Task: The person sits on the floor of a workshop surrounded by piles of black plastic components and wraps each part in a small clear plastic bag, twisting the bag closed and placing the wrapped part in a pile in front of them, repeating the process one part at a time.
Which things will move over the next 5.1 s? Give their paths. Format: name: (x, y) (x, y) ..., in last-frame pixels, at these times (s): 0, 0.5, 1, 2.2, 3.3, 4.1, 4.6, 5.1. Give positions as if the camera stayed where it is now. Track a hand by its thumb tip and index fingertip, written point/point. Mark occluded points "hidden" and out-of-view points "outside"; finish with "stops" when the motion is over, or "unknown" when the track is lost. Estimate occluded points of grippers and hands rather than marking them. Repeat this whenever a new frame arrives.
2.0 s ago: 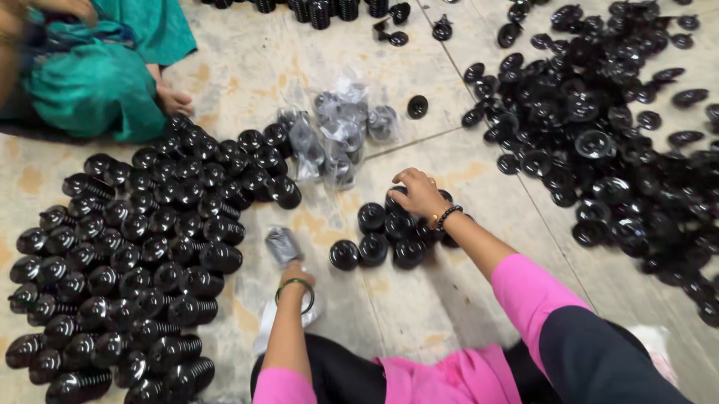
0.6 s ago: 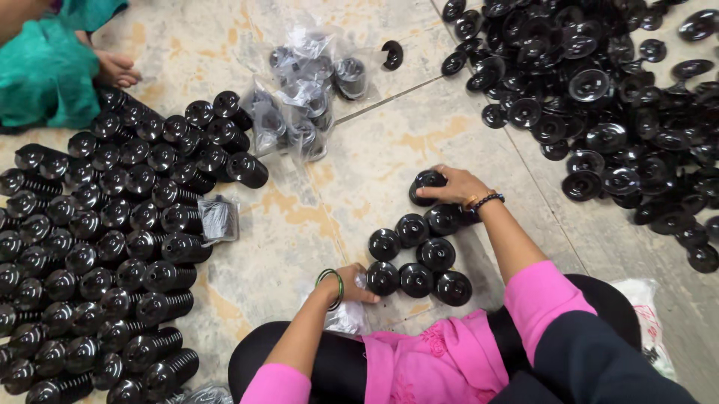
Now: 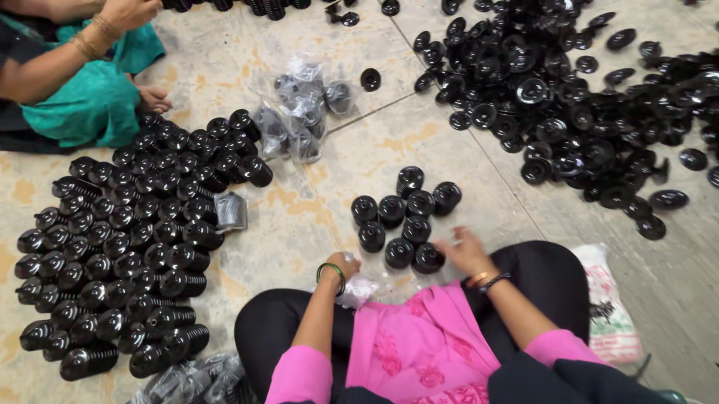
bunch of clear plastic bags: (356, 290) (379, 292) (371, 283) (387, 322) (376, 281) (371, 289) (363, 323) (364, 339)
stack of black plastic discs: (399, 252) (399, 252) (399, 252) (399, 252) hidden (379, 273) (396, 302) (407, 316)
stack of black plastic discs: (428, 257) (417, 255) (406, 249) stops
small clear plastic bag: hidden hidden hidden (403, 326) (379, 263) (378, 277) (395, 301) (405, 308)
left hand: (362, 257)/(356, 263) (372, 252)/(377, 252) (348, 248)/(355, 242) (391, 278)/(393, 290) (372, 242)/(365, 249) (368, 261)/(362, 263) (373, 288)/(375, 286) (380, 303)/(366, 304)
right hand: (435, 242)/(453, 228) (404, 272)/(423, 230) (391, 246)/(389, 221) (409, 276)/(406, 279) (390, 246)/(395, 254) (387, 274)/(386, 265) (393, 264)/(386, 259) (441, 285)/(447, 286)

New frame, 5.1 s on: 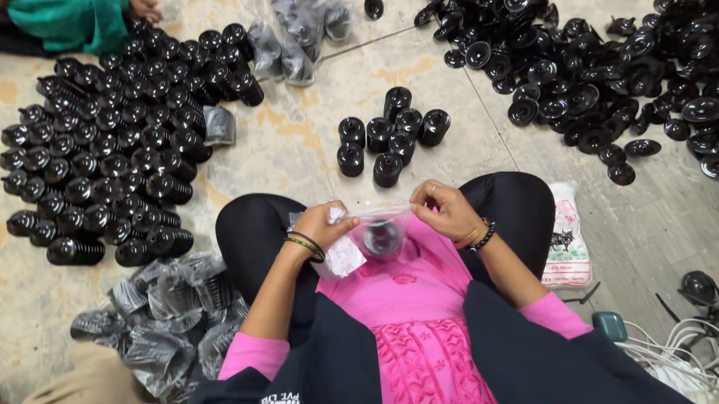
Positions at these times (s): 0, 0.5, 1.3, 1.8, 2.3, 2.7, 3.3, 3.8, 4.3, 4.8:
bunch of clear plastic bags: (340, 252) (346, 263) (374, 272) (360, 252) (365, 263) (334, 226) (376, 251) (365, 250) (339, 226) (332, 222)
stack of black plastic discs: (382, 237) (381, 233) (407, 246) hidden hidden hidden (367, 210) (368, 203) (373, 199) (375, 209)
small clear plastic bag: (381, 228) (381, 230) (403, 243) (380, 231) (373, 233) (384, 225) (369, 210) (368, 204) (376, 202) (376, 211)
left hand: (357, 221)/(344, 223) (358, 230)/(348, 233) (392, 236)/(383, 234) (376, 224)/(363, 227) (374, 226)/(368, 226) (382, 226)/(379, 219) (374, 213)/(371, 213) (361, 209)/(359, 212) (387, 214)/(379, 212) (376, 218)/(372, 215)
right hand: (417, 209)/(422, 210) (416, 224)/(413, 219) (393, 223)/(395, 218) (382, 225)/(385, 221) (383, 236)/(380, 233) (393, 220)/(394, 216) (390, 212)/(391, 210) (380, 232)/(382, 227) (394, 214)/(389, 204) (384, 221)/(388, 217)

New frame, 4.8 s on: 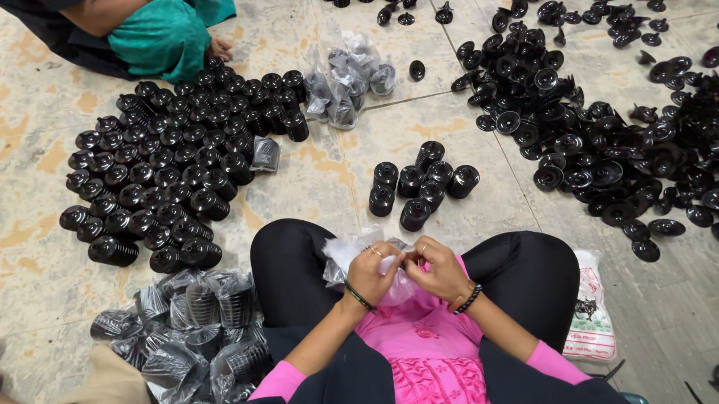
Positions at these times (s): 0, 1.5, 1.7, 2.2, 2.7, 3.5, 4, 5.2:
bunch of clear plastic bags: (357, 256) (365, 268) (395, 290) (394, 287) (246, 337) (372, 279) (383, 263) (363, 312)
stack of black plastic discs: (399, 249) hidden hidden (398, 252) (270, 288) hidden hidden hidden
stack of black plastic discs: (415, 213) (415, 213) (415, 213) (415, 213) (415, 213) (413, 212) (415, 198) (415, 198)
small clear plastic bag: (400, 251) (401, 267) (399, 254) (398, 253) (272, 288) hidden hidden hidden
left hand: (399, 258)/(396, 254) (398, 264)/(396, 259) (400, 255)/(392, 254) (392, 247)/(389, 249) (250, 292)/(236, 287) (404, 225)/(393, 234) (389, 204)/(389, 204) (376, 260)/(374, 273)
right hand: (406, 262)/(411, 258) (405, 263)/(407, 262) (405, 260)/(409, 255) (400, 256)/(406, 256) (393, 242)/(394, 236) (394, 216)/(412, 205) (391, 235)/(390, 221) (429, 254)/(426, 263)

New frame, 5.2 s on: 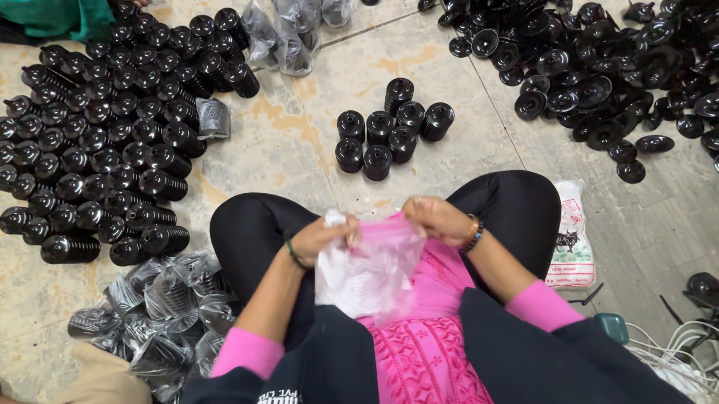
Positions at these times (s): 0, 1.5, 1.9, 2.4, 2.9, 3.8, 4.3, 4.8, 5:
bunch of clear plastic bags: (346, 275) (377, 206) (378, 209) (373, 216) (369, 200) (370, 250) (371, 280) (368, 266) (380, 256)
stack of black plastic discs: (376, 162) (376, 162) (376, 162) (382, 179) (384, 168) (380, 256) (398, 265) (420, 276) (409, 256)
small clear plastic bag: (388, 260) (387, 196) (387, 197) (383, 198) (384, 190) (373, 228) (386, 243) (387, 232) (387, 216)
left hand: (354, 221)/(354, 235) (374, 163)/(374, 174) (374, 165)/(379, 166) (366, 186)/(365, 193) (361, 154)/(365, 165) (359, 192)/(362, 201) (389, 239)/(377, 235) (376, 226)/(365, 228) (379, 218)/(372, 222)
right hand: (408, 208)/(405, 217) (388, 161)/(388, 171) (390, 175)/(384, 175) (383, 186)/(389, 181) (373, 190)/(379, 167) (404, 240)/(395, 235) (389, 221)/(384, 215) (385, 231)/(386, 228) (394, 224)/(400, 220)

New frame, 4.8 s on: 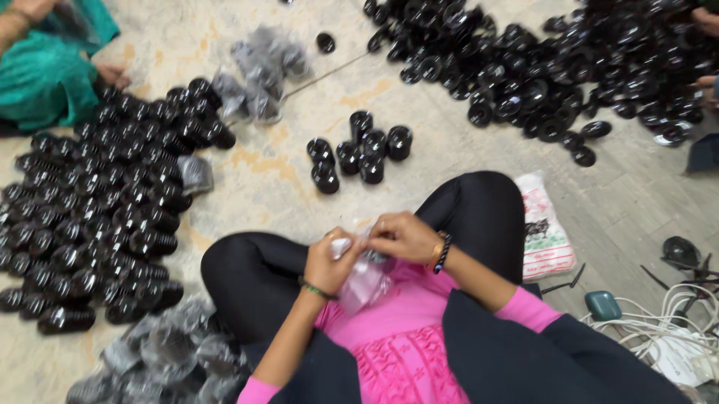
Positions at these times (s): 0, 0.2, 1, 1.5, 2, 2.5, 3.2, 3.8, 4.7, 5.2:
bunch of clear plastic bags: (359, 283) (369, 271) (367, 279) (345, 270) (355, 280) (314, 242) (315, 245) (354, 266) (259, 327) (376, 229)
stack of black plastic discs: (376, 252) (371, 227) (358, 230) (358, 228) (384, 248) hidden hidden (360, 226) hidden hidden
stack of black plastic discs: (325, 177) (325, 177) (325, 177) (325, 177) (325, 177) (325, 177) (325, 177) (325, 177) (353, 192) (360, 193)
small clear plastic bag: (372, 247) (369, 231) (363, 235) (360, 226) (382, 246) (366, 233) (368, 245) (359, 228) hidden hidden
left hand: (360, 243)/(351, 247) (362, 235)/(357, 240) (367, 235)/(358, 237) (342, 228)/(334, 236) (372, 238)/(364, 238) (362, 238)/(357, 237) (364, 247)/(359, 241) (352, 226)/(344, 230) (238, 283)/(249, 283) (368, 188)/(365, 187)
right hand: (370, 245)/(370, 243) (376, 237)/(381, 232) (372, 236)/(372, 230) (382, 211)/(386, 212) (376, 228)/(377, 227) (371, 236)/(370, 227) (373, 239)/(374, 233) (362, 232)/(367, 229) (351, 199)/(341, 186) (380, 202)/(374, 196)

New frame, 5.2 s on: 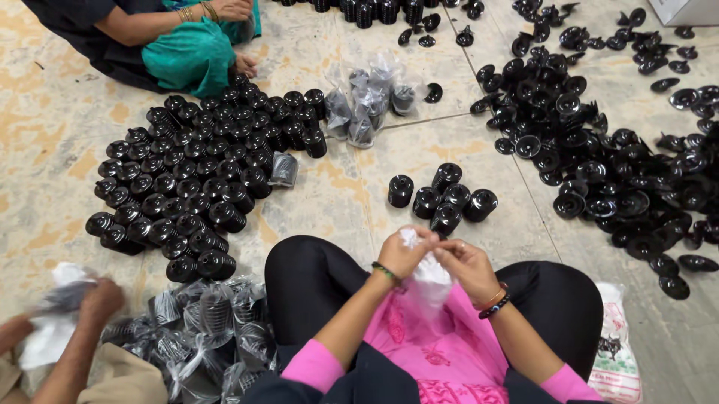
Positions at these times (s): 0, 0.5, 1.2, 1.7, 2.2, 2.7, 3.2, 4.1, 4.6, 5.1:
bunch of clear plastic bags: (427, 281) (421, 276) (413, 292) (413, 301) (363, 353) (413, 272) (401, 287) (382, 295) (321, 294) (383, 323)
stack of black plastic discs: (418, 238) (430, 243) (430, 243) (430, 243) (430, 243) (430, 243) (420, 252) (413, 254) (417, 283) hidden
small clear plastic bag: hidden (428, 297) (418, 318) (417, 312) (406, 351) (424, 255) (414, 267) (402, 265) (402, 279) (409, 339)
left hand: (433, 237)/(429, 236) (421, 251)/(414, 251) (415, 251)/(418, 262) (417, 256)/(415, 273) (380, 325)/(383, 324) (420, 225)/(418, 228) (405, 251)/(403, 252) (388, 232)/(401, 239) (373, 282)/(367, 273) (399, 271)/(399, 273)
right hand: (438, 255)/(433, 246) (439, 253)/(436, 258) (440, 256)/(438, 267) (436, 256)/(431, 261) (442, 339)/(435, 337) (437, 233)/(440, 241) (417, 250)/(424, 244) (417, 239)/(408, 230) (433, 284)/(438, 282) (406, 289)/(404, 281)

